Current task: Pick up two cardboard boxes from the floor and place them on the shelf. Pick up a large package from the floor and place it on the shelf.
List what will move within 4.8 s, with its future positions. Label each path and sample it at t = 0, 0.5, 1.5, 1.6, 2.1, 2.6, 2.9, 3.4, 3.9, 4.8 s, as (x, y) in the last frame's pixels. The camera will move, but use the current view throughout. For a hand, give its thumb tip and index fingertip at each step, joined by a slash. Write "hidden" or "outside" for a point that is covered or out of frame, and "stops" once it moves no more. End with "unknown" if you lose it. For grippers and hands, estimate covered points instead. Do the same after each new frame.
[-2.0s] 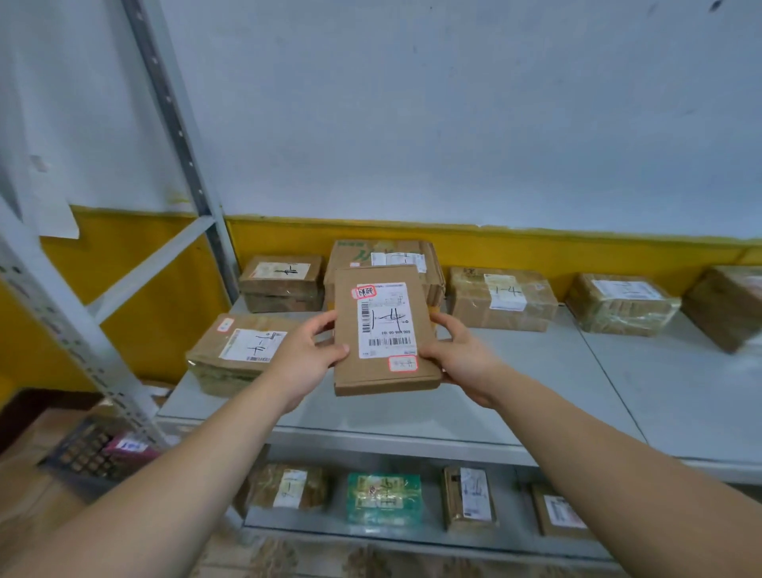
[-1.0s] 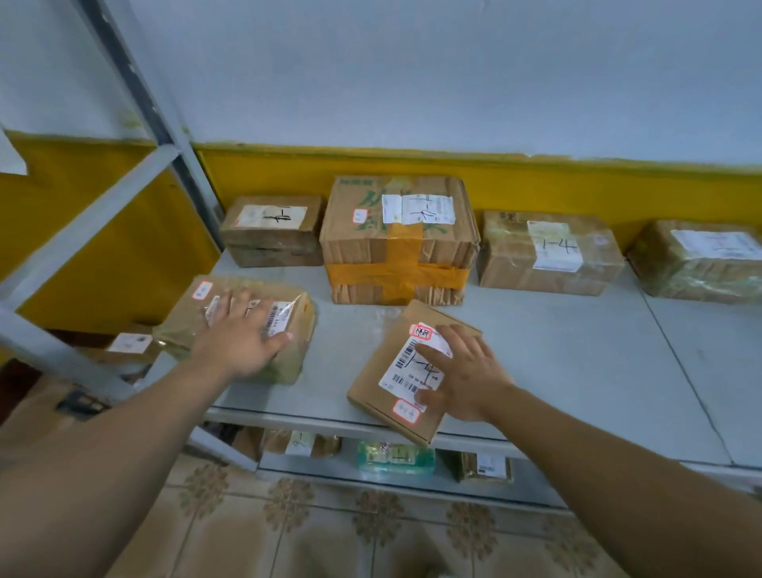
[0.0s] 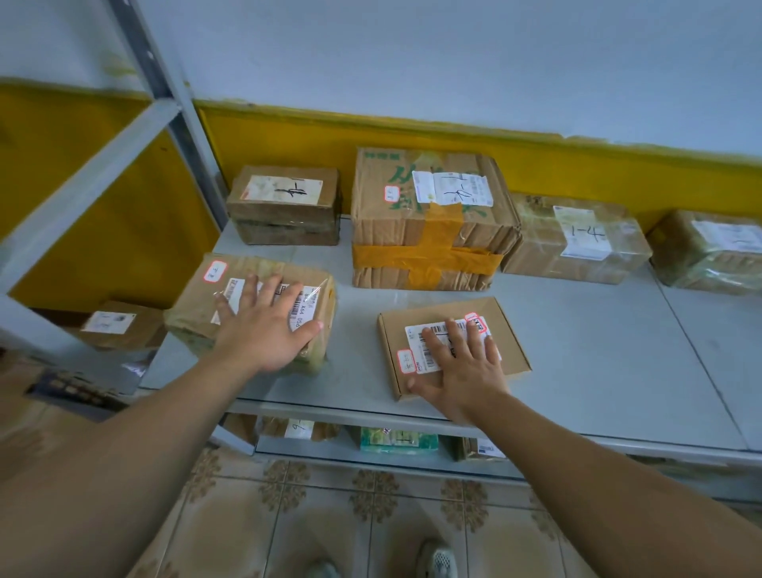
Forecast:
flat cardboard box with red stickers: (452, 346) (435, 315) (438, 361) (438, 361) (431, 367) stops
cardboard box with yellowish tape: (254, 310) (255, 311) (248, 327) (247, 327) (255, 321) stops
left hand: (320, 314)/(298, 274) (317, 317)/(298, 278) (322, 338)/(292, 293) (322, 337)/(292, 292) (289, 393)/(275, 324) outside outside outside outside (30, 345)/(40, 336)
right hand: (407, 375)/(428, 326) (384, 322)/(414, 289) (380, 371)/(415, 331) (380, 369)/(415, 331) (386, 328)/(419, 289) outside/(49, 372) outside outside outside (103, 317)/(123, 315)

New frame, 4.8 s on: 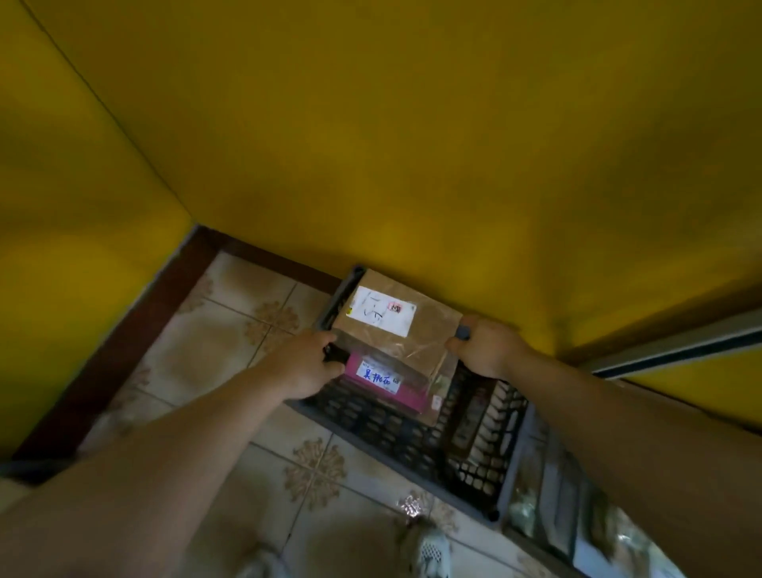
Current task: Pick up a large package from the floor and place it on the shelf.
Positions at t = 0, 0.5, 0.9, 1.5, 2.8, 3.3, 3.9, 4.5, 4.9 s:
large tape-wrapped brown package: (399, 324) (397, 325) (401, 328) (394, 287) hidden hidden hidden hidden hidden
left hand: (345, 364)/(345, 342) (357, 333)/(336, 306) (366, 347)/(354, 323) (201, 395)/(106, 236) unknown
right hand: (451, 339)/(461, 334) (429, 332)/(454, 320) (431, 320)/(468, 298) (517, 271)/(637, 154) unknown

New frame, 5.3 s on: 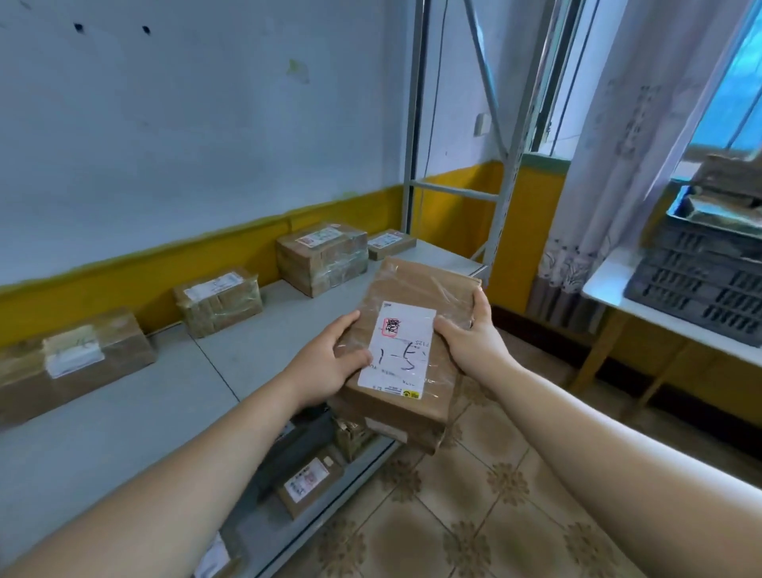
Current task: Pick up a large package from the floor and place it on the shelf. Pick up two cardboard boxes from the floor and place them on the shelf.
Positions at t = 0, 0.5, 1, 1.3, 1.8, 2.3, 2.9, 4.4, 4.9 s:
large tape-wrapped brown package: (405, 352) (314, 338) (290, 332) (290, 326) (296, 309) (294, 308) (296, 312) hidden hidden
left hand: (372, 347)/(360, 304) (287, 340)/(274, 315) (266, 331)/(245, 319) (250, 323)/(216, 322) (274, 333)/(244, 327) (273, 329)/(242, 323) (160, 376)/(101, 350) unknown
right hand: (432, 312)/(477, 283) (329, 310)/(360, 283) (305, 304)/(313, 276) (297, 306)/(303, 290) (303, 306)/(296, 289) (298, 303)/(291, 288) (137, 305)/(133, 281) unknown

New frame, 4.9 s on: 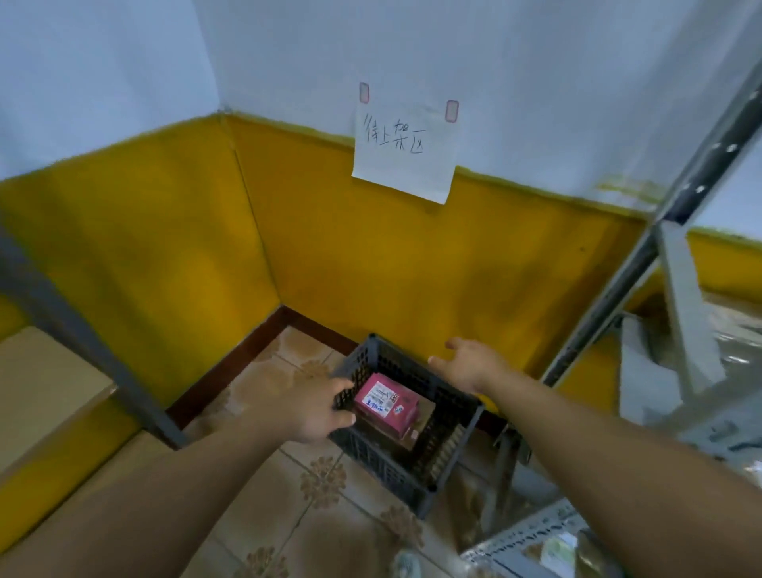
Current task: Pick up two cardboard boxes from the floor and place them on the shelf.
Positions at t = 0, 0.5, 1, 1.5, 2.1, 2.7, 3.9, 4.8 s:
pink box: (387, 403) (387, 403) (386, 401) (392, 394) (388, 386) (388, 401) (383, 402) (374, 332)
flat cardboard box with blue-lettered sticker: hidden (431, 450) (431, 450) (431, 450) (431, 450) (433, 450) (413, 409) (432, 348)
left hand: (358, 410)/(353, 384) (360, 380)/(365, 368) (364, 400)/(367, 388) (374, 391)/(371, 377) (371, 382)/(366, 372) (382, 405)/(377, 375) (379, 402)/(377, 383) (360, 329)/(352, 299)
right hand: (426, 354)/(451, 340) (421, 359)/(437, 357) (406, 399)/(419, 397) (405, 393)/(425, 384) (418, 400)/(432, 398) (423, 433)/(441, 422) (425, 400)/(439, 391) (450, 351)/(467, 333)

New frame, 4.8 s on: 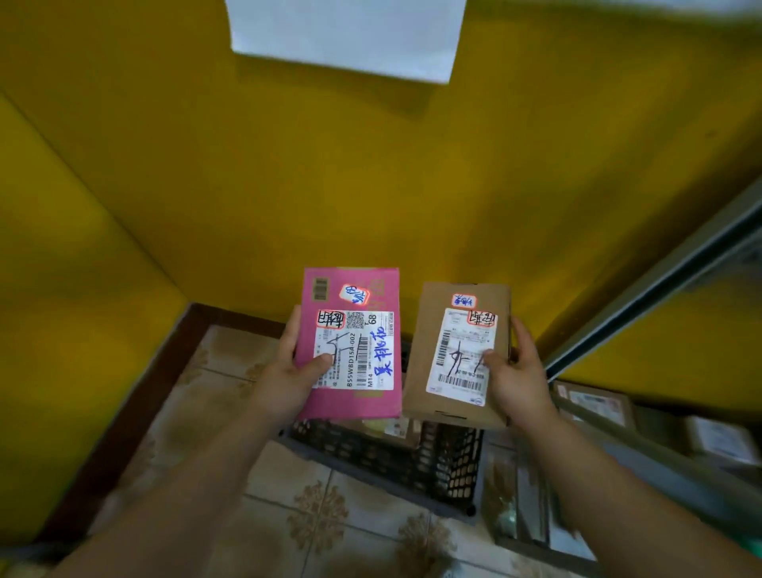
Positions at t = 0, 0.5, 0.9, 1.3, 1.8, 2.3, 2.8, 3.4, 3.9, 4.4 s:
pink box: (350, 343) hidden hidden hidden hidden hidden hidden hidden outside outside
flat cardboard box with blue-lettered sticker: (460, 354) hidden hidden hidden hidden hidden hidden hidden outside outside
right hand: (488, 351)/(506, 312) outside unknown

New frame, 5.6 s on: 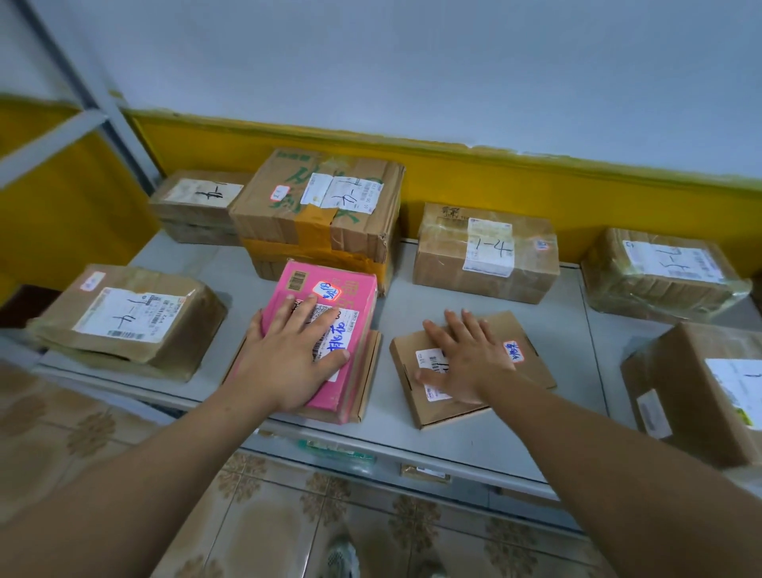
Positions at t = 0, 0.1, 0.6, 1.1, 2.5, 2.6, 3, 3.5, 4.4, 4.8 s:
large tape-wrapped brown package: (705, 393) (705, 393) (705, 393) (705, 393) (705, 393) (705, 393) (705, 393) (715, 397) (666, 388) (681, 391)
pink box: (316, 337) (313, 336) (313, 339) (320, 336) hidden hidden outside outside outside outside
flat cardboard box with blue-lettered sticker: (470, 367) (471, 367) (484, 388) (502, 401) stops
left hand: (347, 346)/(333, 301) (346, 346)/(334, 301) (345, 346)/(333, 301) (295, 353)/(289, 316) unknown
right hand: (415, 366)/(426, 313) (413, 359)/(433, 311) (428, 360)/(465, 327) (345, 328)/(359, 311) unknown

